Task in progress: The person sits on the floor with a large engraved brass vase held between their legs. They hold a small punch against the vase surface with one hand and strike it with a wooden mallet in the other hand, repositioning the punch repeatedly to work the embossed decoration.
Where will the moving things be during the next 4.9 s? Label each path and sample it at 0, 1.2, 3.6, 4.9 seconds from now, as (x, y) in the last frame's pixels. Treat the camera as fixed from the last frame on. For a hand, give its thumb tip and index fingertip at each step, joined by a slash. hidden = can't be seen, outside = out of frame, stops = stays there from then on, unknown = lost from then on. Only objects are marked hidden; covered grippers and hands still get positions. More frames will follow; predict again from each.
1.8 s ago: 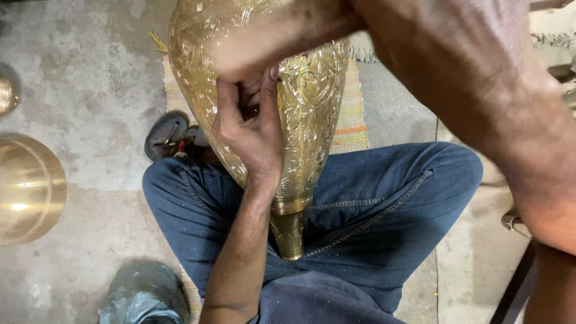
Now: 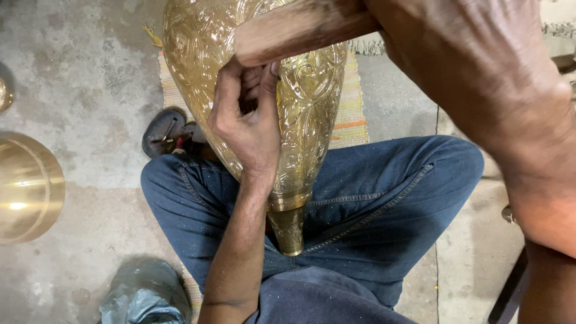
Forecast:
left hand: (271, 68)/(254, 56) (276, 70)/(257, 49) (279, 70)/(264, 48) (280, 74)/(267, 61)

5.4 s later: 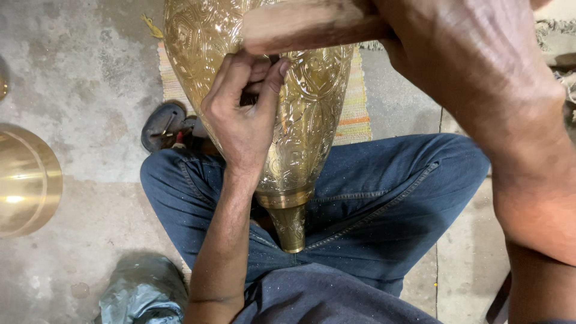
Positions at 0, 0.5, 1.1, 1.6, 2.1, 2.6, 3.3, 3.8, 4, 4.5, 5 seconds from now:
wooden mallet stick: (362, 20) (362, 21) (356, 13) (364, 34) (360, 23) (358, 25) (367, 13) (385, 17) (380, 16) (375, 16) (364, 39)
small dark metal punch: (274, 59) (274, 62) (273, 55) (270, 64) (272, 72) (275, 73) (271, 63) (272, 65) (274, 65) (274, 65) (277, 81)
left hand: (281, 66)/(271, 54) (283, 69)/(270, 56) (283, 73)/(267, 53) (280, 77)/(260, 54) (279, 76)/(264, 57) (284, 80)/(270, 69) (282, 77)/(267, 63) (282, 79)/(267, 69) (283, 82)/(267, 67) (282, 81)/(269, 61) (283, 87)/(273, 72)
right hand: (383, 9)/(401, 15) (369, 17)/(386, 13) (379, 27)/(392, 12) (364, 28)/(369, 23) (386, 14)/(407, 16) (368, 23)/(399, 21) (382, 27)/(400, 21) (383, 25)/(397, 25) (367, 17)/(384, 20) (380, 31)/(393, 25) (387, 33)/(388, 20)

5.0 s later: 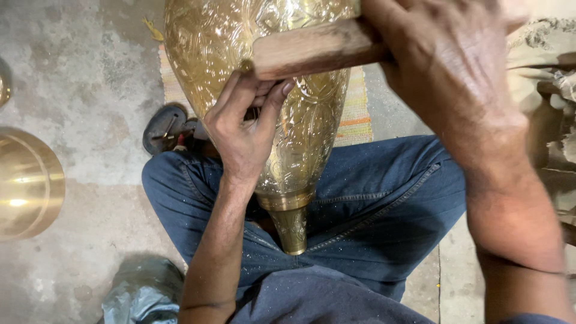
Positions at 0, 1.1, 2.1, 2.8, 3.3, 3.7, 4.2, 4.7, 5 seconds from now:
wooden mallet stick: (364, 40) (372, 17) (339, 28) (366, 20) (348, 46) (398, 25) (393, 22) (382, 24) (337, 45)
small dark metal punch: (277, 83) (173, 106) (275, 69) (281, 65) (283, 72) (285, 63) (287, 63) (290, 64) (287, 73)
left hand: (284, 89)/(274, 74) (181, 104)/(177, 97) (280, 87)/(269, 62) (281, 87)/(277, 64) (286, 87)/(280, 67) (285, 85)/(280, 58) (286, 87)/(278, 64) (289, 88)/(286, 59) (290, 89)/(285, 66)
right hand: (387, 34)/(389, 21) outside (337, 48)/(349, 4) (361, 35)/(387, 31) (350, 41)/(368, 23) (358, 37)/(378, 33) (351, 36)/(362, 24) (341, 35)/(357, 20) (348, 38)/(359, 19)

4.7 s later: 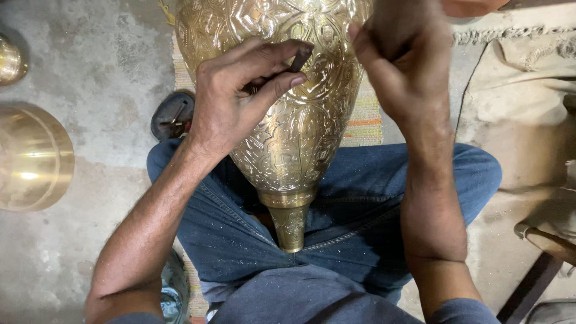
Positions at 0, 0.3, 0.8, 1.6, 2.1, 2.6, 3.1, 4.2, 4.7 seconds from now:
wooden mallet stick: (400, 22) (351, 42) (355, 39) (364, 39) (433, 31) (383, 24) (425, 23) (364, 28) (399, 29)
right hand: (356, 31)/(375, 17) (363, 35)/(377, 16) (372, 34)/(386, 15) (381, 35)/(394, 30) (397, 29)/(414, 17) (379, 38)/(397, 4) (383, 32)/(402, 27) (366, 27)/(384, 10) (363, 45)/(373, 5)

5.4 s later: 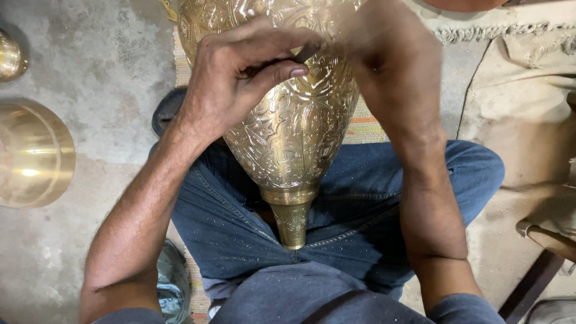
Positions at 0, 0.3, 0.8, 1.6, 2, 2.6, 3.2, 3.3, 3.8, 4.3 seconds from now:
wooden mallet stick: (364, 29) (351, 39) (367, 26) (378, 27) (420, 22) (364, 40) (350, 37) (372, 39) (410, 52) (429, 28)
right hand: (360, 34)/(376, 7) (379, 45)/outside (369, 19)/(386, 12) (369, 30)/(380, 27) (376, 39)/outside (374, 12)/(379, 21) (373, 17)/(386, 22) (377, 17)/(383, 22) (376, 15)/(383, 16) (367, 11)/(381, 23)

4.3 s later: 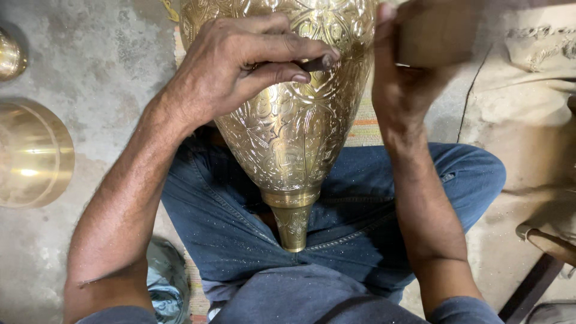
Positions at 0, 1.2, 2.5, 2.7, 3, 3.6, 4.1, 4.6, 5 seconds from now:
wooden mallet stick: (434, 32) (385, 75) outside outside outside outside outside (390, 16) (439, 11)
small dark metal punch: (319, 63) (303, 94) (169, 66) (272, 28) (305, 19) (319, 16) (321, 18) (318, 26) (330, 20)
left hand: (298, 81)/(317, 51) (301, 103)/(324, 81) (189, 70)/(183, 60) (274, 49)/(266, 24) (302, 46)/(298, 11) (312, 45)/(317, 10) (315, 47)/(319, 11) (314, 48)/(319, 18) (316, 47)/(320, 20)
right hand: (372, 15)/(385, 27) (390, 31)/(408, 34) outside/(382, 2) (384, 6)/outside (402, 30)/outside (424, 3)/outside (400, 18)/outside (397, 20)/(420, 0) (404, 19)/(424, 7)

